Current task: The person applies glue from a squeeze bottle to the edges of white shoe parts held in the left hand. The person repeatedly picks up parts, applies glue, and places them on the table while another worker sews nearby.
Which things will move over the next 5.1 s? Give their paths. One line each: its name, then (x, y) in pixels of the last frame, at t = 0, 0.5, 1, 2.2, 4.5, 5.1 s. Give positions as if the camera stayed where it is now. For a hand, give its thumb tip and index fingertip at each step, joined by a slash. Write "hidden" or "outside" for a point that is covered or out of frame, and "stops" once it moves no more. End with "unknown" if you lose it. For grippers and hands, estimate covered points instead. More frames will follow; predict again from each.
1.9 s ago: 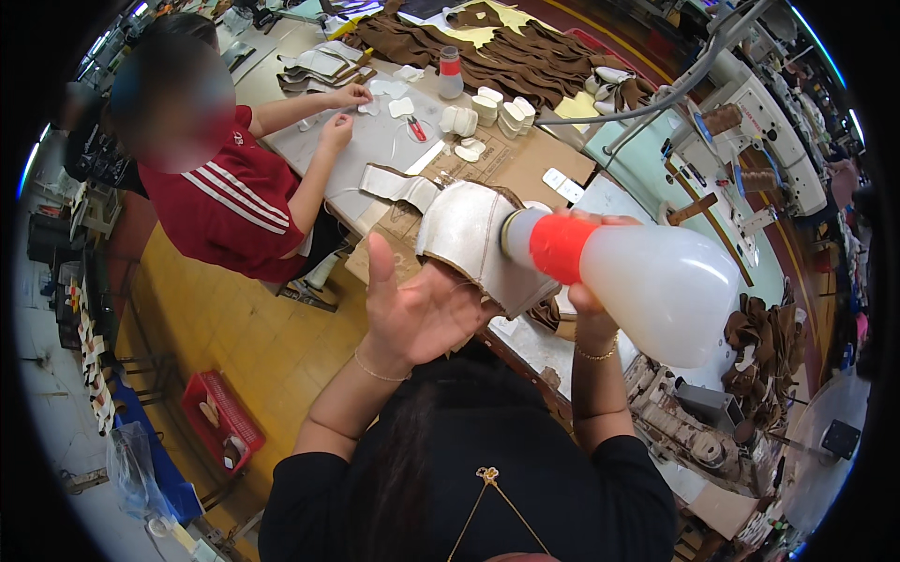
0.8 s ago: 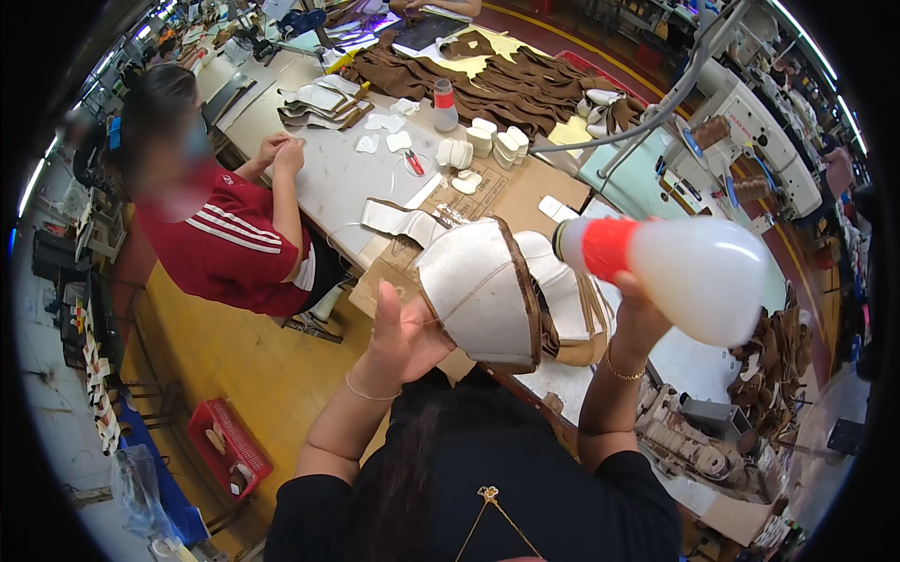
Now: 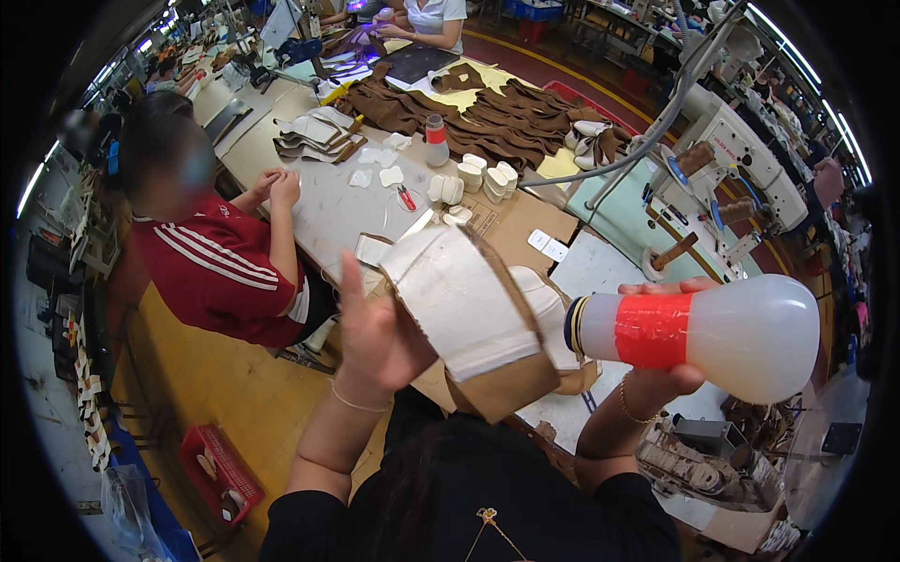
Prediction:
translucent glue bottle with red tape: (696, 333) (629, 262) (607, 289) (611, 335) (624, 310) (529, 241)
white-lined brown shoe upper: (464, 309) (467, 299) (478, 292) (470, 278) (475, 319) (426, 210)
left hand: (324, 252)/(453, 243) (361, 296)/(455, 270) (374, 288)/(489, 282) (344, 301)/(461, 275) (450, 360)/(445, 341) (405, 235)/(392, 213)
right hand: (681, 387)/(684, 271) (559, 286)/(600, 243) (551, 319)/(592, 255) (528, 345)/(568, 285) (664, 337)/(595, 304) (532, 235)/(522, 243)

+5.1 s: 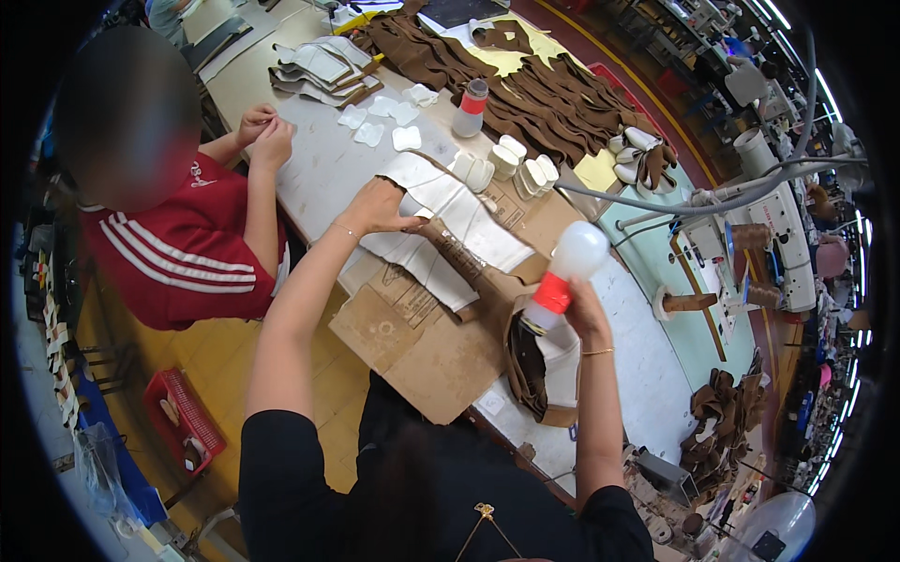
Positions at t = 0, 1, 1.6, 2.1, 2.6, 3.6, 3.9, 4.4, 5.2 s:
translucent glue bottle with red tape: (565, 274) (612, 381) (608, 372) (601, 372) (589, 365) (670, 449) (653, 457) (671, 468) (652, 447)
white-lined brown shoe upper: (457, 214) (476, 265) stops
white-lined brown shoe upper: hidden hidden hidden (490, 366) (500, 397) (525, 424) (523, 436) (515, 439) (535, 440)
stack of brown and white shoe uppers: (543, 365) (579, 380) (581, 398) (580, 417) (595, 488) stops
left hand: (418, 227)/(405, 191) (541, 319)/(525, 330) (540, 333)/(529, 335) (479, 334)/(501, 332) (475, 369)/(517, 368) (518, 433)/(516, 384) (516, 438)/(528, 402) (503, 432)/(521, 395) (449, 428)/(548, 397)
right hand: (573, 275)/(553, 269) (640, 378)/(599, 356) (638, 373)/(599, 350) (630, 369)/(587, 351) (622, 363)/(578, 340) (656, 489)/(682, 402) (578, 448)/(652, 419) (650, 496)/(673, 418) (589, 488)/(637, 397)

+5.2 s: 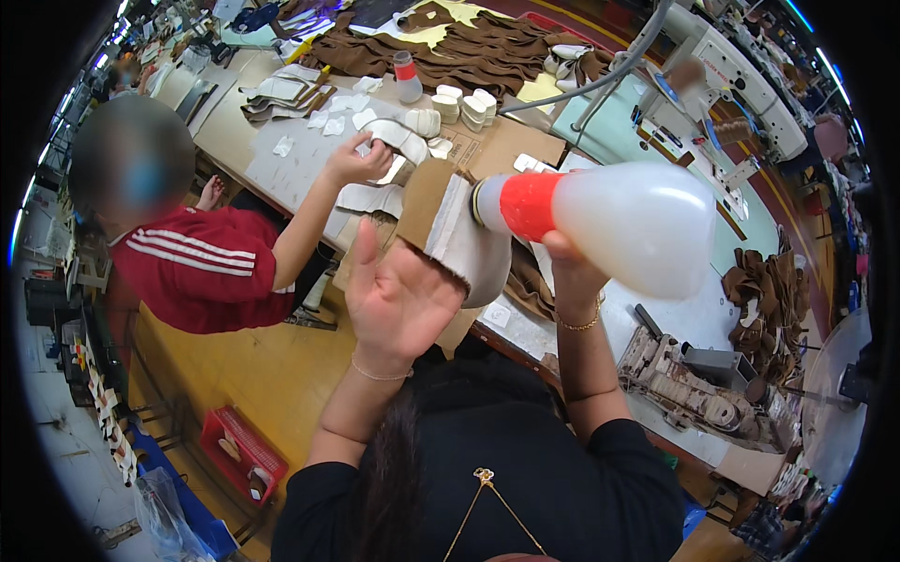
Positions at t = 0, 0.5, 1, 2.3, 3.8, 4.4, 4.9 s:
translucent glue bottle with red tape: (598, 218) (660, 212) (589, 197) (609, 229) (582, 241) (610, 242) (620, 191)
white-lined brown shoe upper: (457, 236) (441, 249) (432, 248) (423, 248) hidden (419, 244) (427, 263)
left hand: (359, 221)/(451, 190) (346, 203)/(421, 180) (369, 261)/(416, 219) (345, 245)/(409, 206) unknown
right hand: (527, 266)/(562, 182) (630, 214)/(646, 176) (514, 243)/(535, 190) (579, 250)/(559, 186) (494, 245)/(551, 157) (589, 268)/(575, 170) (574, 224)/(590, 151)

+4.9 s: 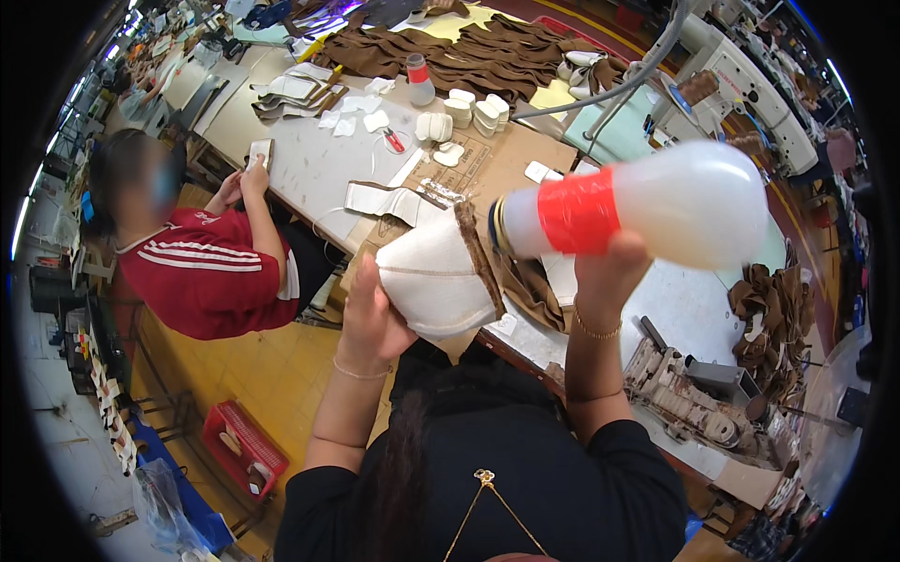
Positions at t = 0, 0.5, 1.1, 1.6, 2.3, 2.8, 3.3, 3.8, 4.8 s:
translucent glue bottle with red tape: (633, 211) (606, 179) (607, 181) (571, 292) (606, 204) (620, 281) (641, 232) (603, 229) (574, 304)
white-lined brown shoe upper: (436, 274) (438, 262) (452, 255) (430, 228) (448, 242) (444, 260) (437, 274) (437, 281) (435, 244)
left hand: (341, 255)/(430, 233) (347, 233)/(441, 220) (342, 231)/(461, 213) (326, 227)/(454, 203) (332, 240)/(450, 210) (341, 243)/(450, 217) (359, 253)/(446, 227) (386, 283)/(435, 246) (361, 243)/(456, 224)
right hand: (585, 244)/(604, 167) (532, 220)/(569, 177) (522, 219)/(556, 171) (489, 325)/(513, 239) (522, 250)/(557, 192) (560, 313)/(576, 201) (624, 283)/(614, 187) (497, 291)/(551, 198) (491, 334)/(513, 249)

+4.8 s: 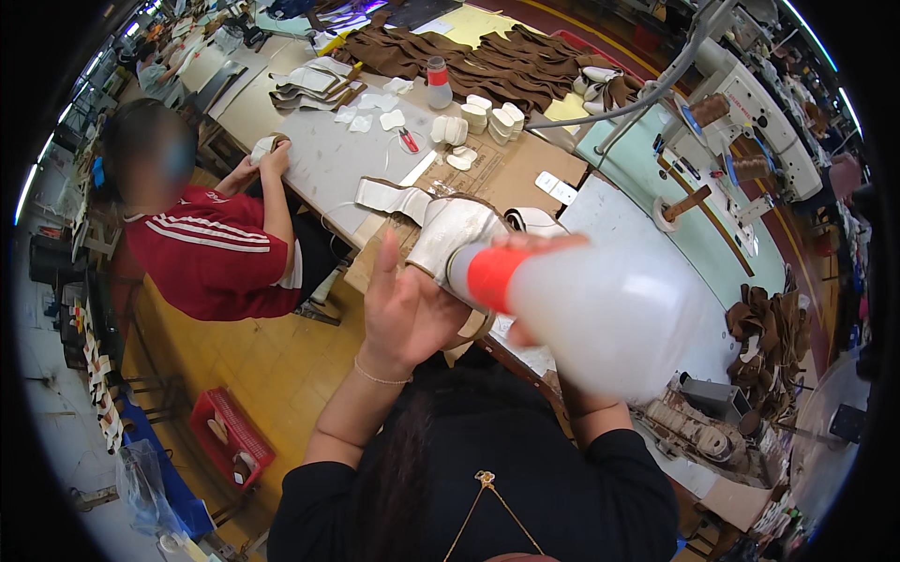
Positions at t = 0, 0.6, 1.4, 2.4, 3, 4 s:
translucent glue bottle with red tape: (584, 302) (578, 290) (560, 338) (612, 263) (559, 243) (571, 265)
white-lined brown shoe upper: (450, 239) (445, 233) (454, 239) (440, 268) (442, 235) (439, 233)
left hand: (379, 232)/(471, 221) (361, 242)/(500, 232) (342, 236)/(469, 221) (361, 231)/(454, 222) (357, 222)/(469, 214) (333, 232)/(465, 211)
right hand: (501, 328)/(528, 246) (514, 312)/(527, 230) (498, 355)/(547, 268) (557, 293)/(589, 202) (490, 269)/(517, 211) (538, 288)/(522, 222)

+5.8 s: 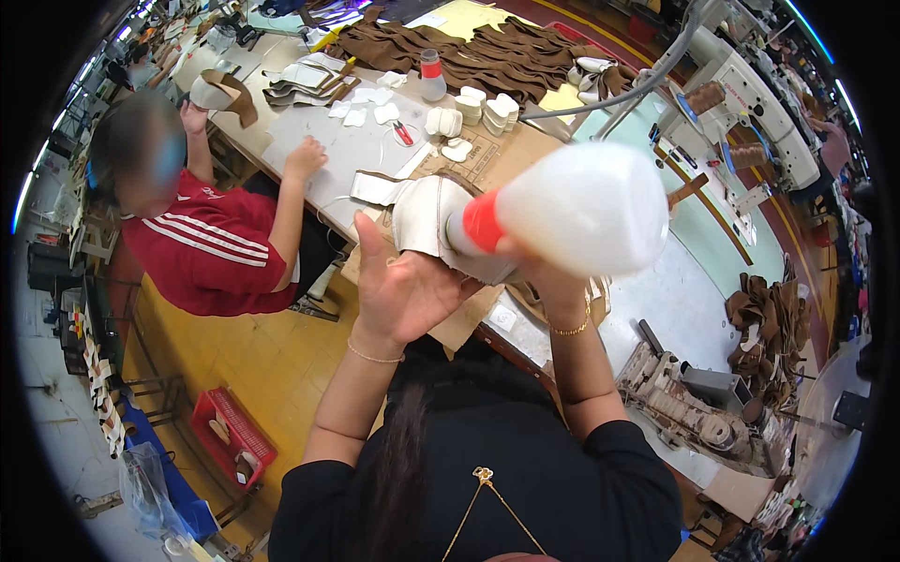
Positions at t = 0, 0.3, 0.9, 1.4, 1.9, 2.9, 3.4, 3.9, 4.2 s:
translucent glue bottle with red tape: (562, 214) (580, 218) (618, 211) (614, 247) (593, 223) (620, 205) (625, 221) (576, 274) (606, 234)
white-lined brown shoe upper: (433, 222) (437, 216) (453, 224) (453, 248) (445, 225) (457, 233) (455, 231) (453, 217) (457, 233)
left hand: (350, 215)/(476, 198) (341, 212)/(467, 190) (332, 216)/(449, 194) (329, 227)/(448, 201) (363, 233)/(450, 204) (366, 231)/(454, 208) (353, 213)/(479, 199) (354, 215)/(490, 206) (370, 222)/(486, 213)
right hand: (495, 238)/(522, 194) (512, 250)/(526, 196) (550, 229)/(583, 185) (559, 269)/(593, 185) (532, 243)/(556, 203) (539, 232)/(573, 190) (568, 245)/(594, 189) (539, 260)/(535, 209) (533, 233)/(556, 185)

